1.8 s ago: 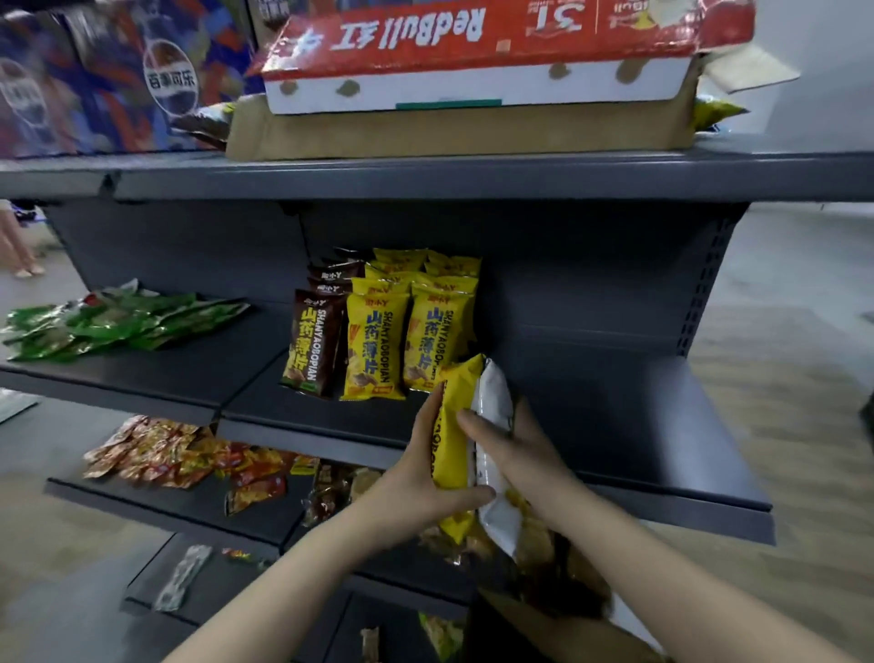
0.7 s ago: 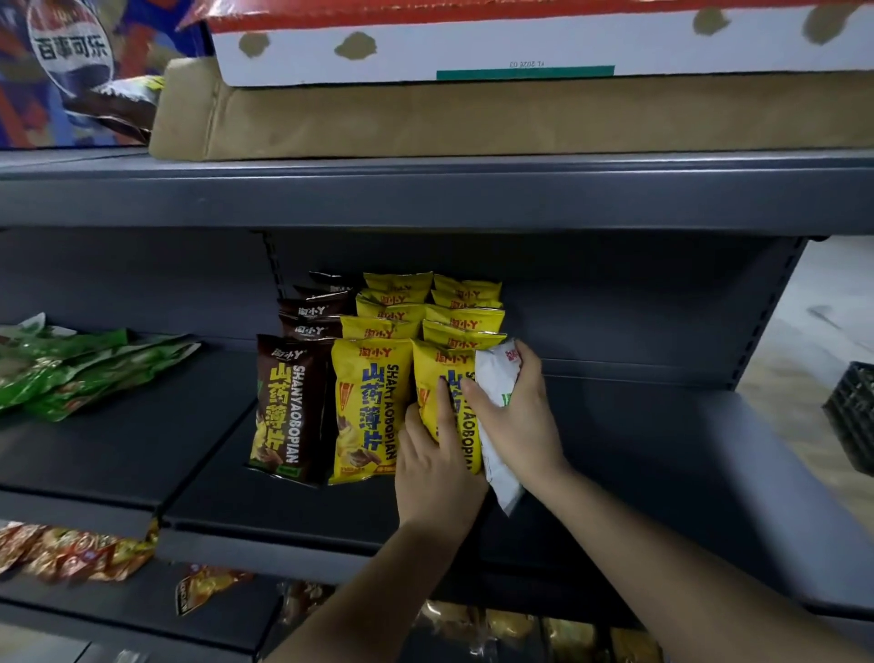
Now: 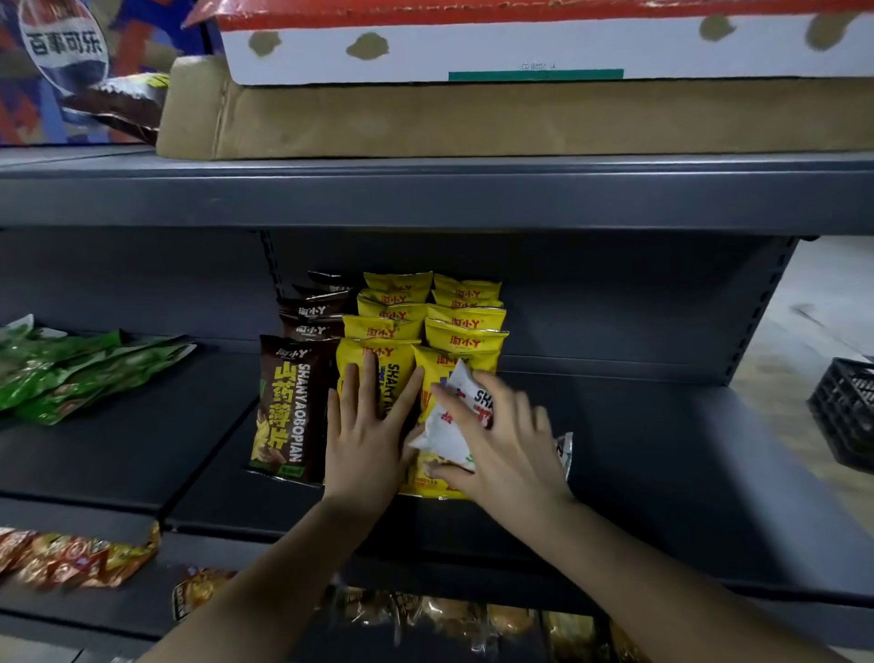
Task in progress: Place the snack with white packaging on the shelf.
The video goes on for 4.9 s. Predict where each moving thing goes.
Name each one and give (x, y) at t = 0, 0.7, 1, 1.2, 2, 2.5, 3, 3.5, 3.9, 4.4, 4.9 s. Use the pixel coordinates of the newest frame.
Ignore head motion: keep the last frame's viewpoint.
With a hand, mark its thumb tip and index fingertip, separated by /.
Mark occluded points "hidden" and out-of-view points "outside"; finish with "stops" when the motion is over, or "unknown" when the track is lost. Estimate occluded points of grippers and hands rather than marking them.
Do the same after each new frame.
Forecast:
white yam chip bag: (471, 424) (465, 419) (493, 410) (538, 412) (581, 366) (571, 364) (536, 334) (525, 334) stops
left hand: (424, 414)/(411, 369) (402, 422)/(402, 361) (468, 488)/(448, 402) (472, 484)/(482, 396) (596, 447)/(538, 358) (563, 389)/(527, 353) (541, 362)/(519, 348) (534, 366)/(493, 346) (532, 369)/(490, 343) (548, 399)/(556, 355) (631, 606)/(649, 576)
right hand: (432, 465)/(445, 381) (427, 453)/(446, 380) (474, 430)/(491, 365) (507, 406)/(539, 349) (545, 359)/(597, 322) (567, 344)/(554, 349) (536, 372)/(535, 359) (530, 362)/(534, 347) (527, 363)/(534, 359) (589, 395)/(580, 388) (664, 548)/(639, 529)

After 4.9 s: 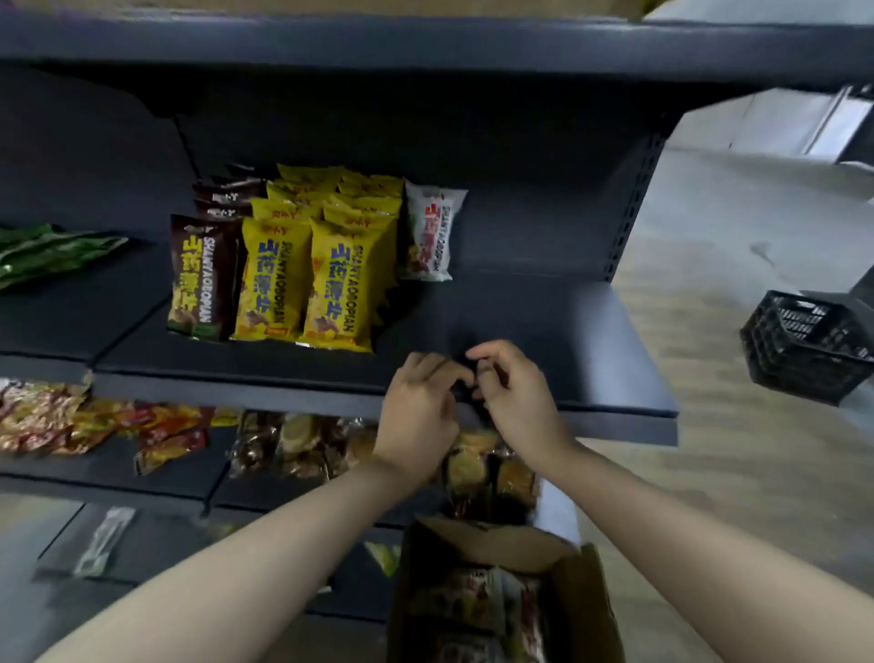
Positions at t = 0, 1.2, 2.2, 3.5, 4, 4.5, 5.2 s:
white yam chip bag: hidden hidden (467, 632) (466, 621) (479, 606) (452, 567) (479, 385)
white yam chip bag: hidden (521, 603) (520, 622) (503, 620) (503, 639) (490, 579) (541, 347)
left hand: (441, 397)/(466, 385) outside/(454, 630) (486, 619)/(483, 624) (476, 569)/(458, 573) (477, 553)/(489, 590) (457, 519)/(464, 518) (487, 368)/(469, 324)
right hand: (481, 366)/(465, 354) (456, 600)/(454, 568) outside/(534, 606) (486, 570)/(495, 599) (505, 573)/(479, 614) (472, 563)/(456, 569) (487, 335)/(473, 336)

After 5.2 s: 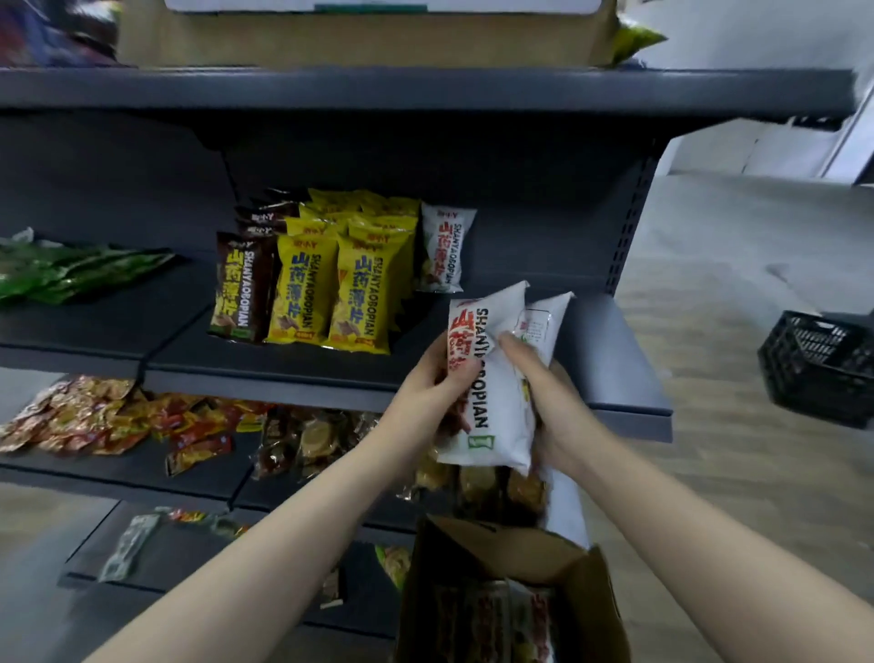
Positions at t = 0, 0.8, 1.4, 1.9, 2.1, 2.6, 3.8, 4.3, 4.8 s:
white yam chip bag: (485, 376) (444, 272) (441, 253) (445, 244) (448, 253) (447, 224) stops
white yam chip bag: (541, 349) (494, 266) (446, 241) (463, 238) (472, 245) (482, 241) (434, 252) (430, 245) (429, 246)
left hand: (491, 362)/(477, 329) (461, 303)/(429, 263) (443, 274)/(425, 267) (459, 292)/(449, 250) (469, 299)/(455, 245) (471, 279)/(474, 252) (464, 315)/(418, 265) (462, 309)/(413, 264) (454, 314)/(416, 269)
right hand: (492, 336)/(481, 340) (491, 250)/(513, 250) (440, 257)/(459, 240) (462, 231)/(478, 229) (473, 234)/(492, 233) (481, 239)/(504, 237) (423, 270)/(441, 267) (425, 245)/(433, 253) (424, 281)/(428, 271)

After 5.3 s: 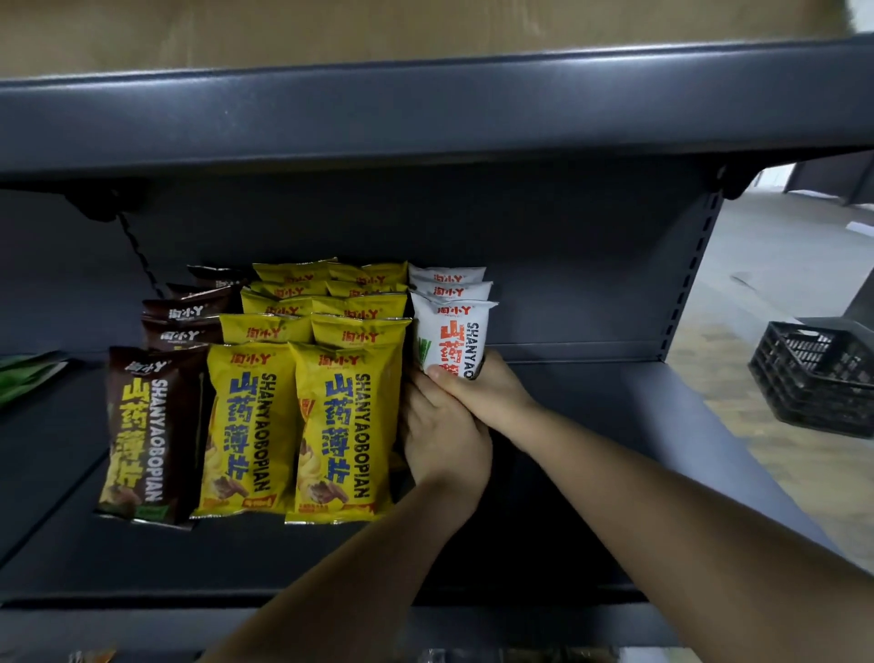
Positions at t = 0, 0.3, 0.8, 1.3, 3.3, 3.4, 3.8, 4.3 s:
white yam chip bag: (451, 351) (456, 367) stops
left hand: (474, 414)/(409, 373) (501, 467)/(460, 398) (560, 597)/(574, 565) outside unknown
right hand: (424, 373)/(434, 365) (466, 401)/(476, 425) (589, 508)/(570, 507) outside unknown

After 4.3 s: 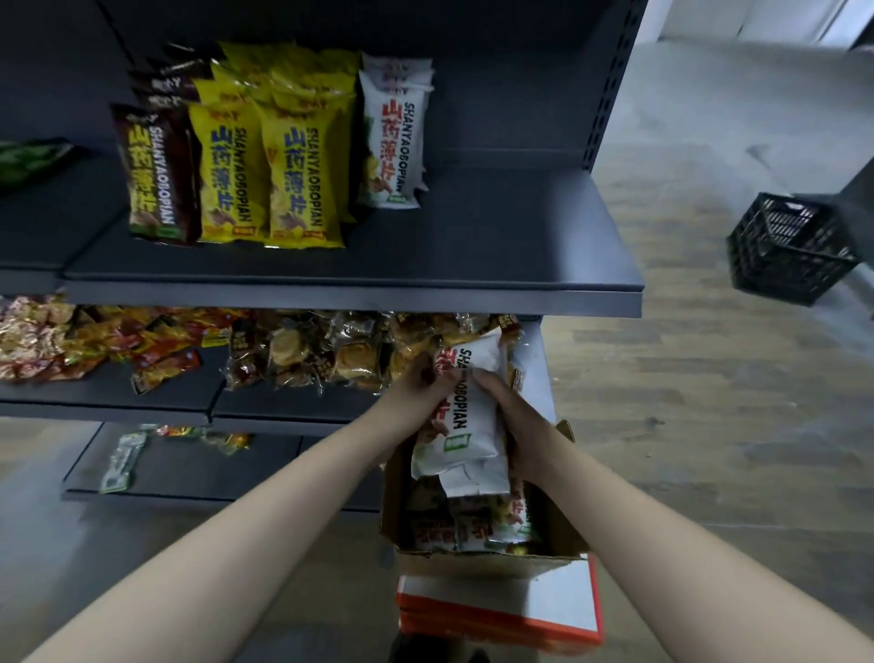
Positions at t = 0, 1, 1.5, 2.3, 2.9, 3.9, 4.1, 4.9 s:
white yam chip bag: (459, 406) (388, 191) (381, 146) (396, 164) (398, 149) (397, 111) stops
white yam chip bag: (481, 468) (437, 205) (437, 160) (437, 137) (465, 135) (425, 125) (404, 160) (390, 164)
left hand: (462, 365)/(452, 349) (412, 205)/(391, 168) (401, 202)/(351, 136) (418, 232)/(357, 157) (416, 187)/(406, 123) (425, 113)/(412, 107) (384, 103)/(397, 114) (397, 183)/(357, 134)
right hand: (465, 373)/(448, 385) (434, 147)/(404, 183) (408, 118)/(427, 155) (401, 126)/(447, 110) (441, 113)/(474, 119) (383, 140)/(431, 89) (386, 176)/(395, 144) (365, 177)/(398, 146)

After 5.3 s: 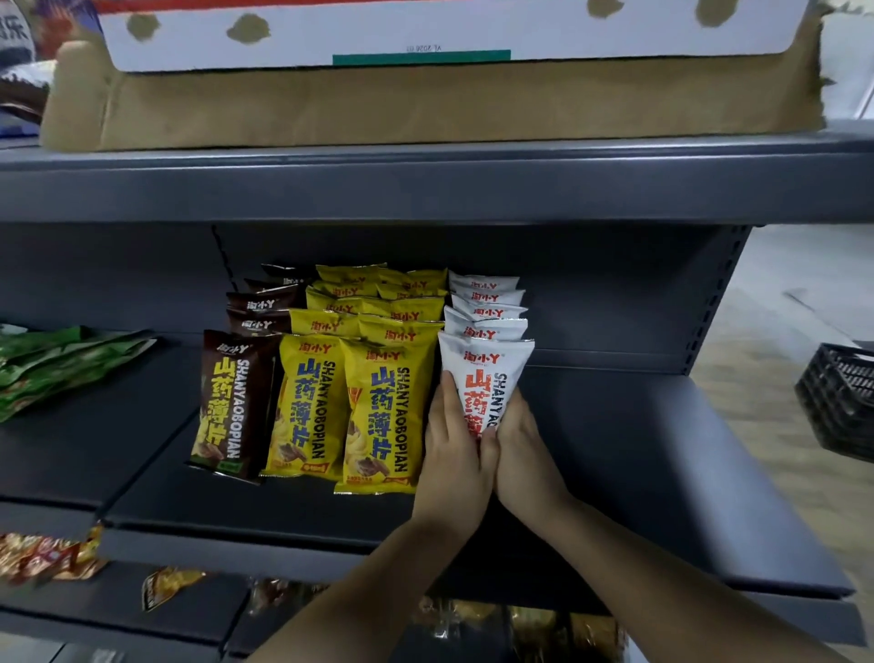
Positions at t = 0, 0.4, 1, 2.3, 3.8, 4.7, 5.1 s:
white yam chip bag: (483, 394) (484, 415) (475, 403) (481, 429) (478, 413) (496, 416) (489, 416)
left hand: (492, 429)/(443, 369) (411, 452)/(376, 395) (418, 424)/(375, 362) (376, 299)/(378, 297) (416, 446)/(361, 378) (391, 484)/(364, 415) (326, 463)/(305, 400)
right hand: (471, 408)/(482, 372) (463, 431)/(491, 382) (436, 406)/(492, 363) (438, 303)/(434, 294) (475, 396)/(495, 352) (478, 428)/(486, 412) (478, 419)/(491, 391)

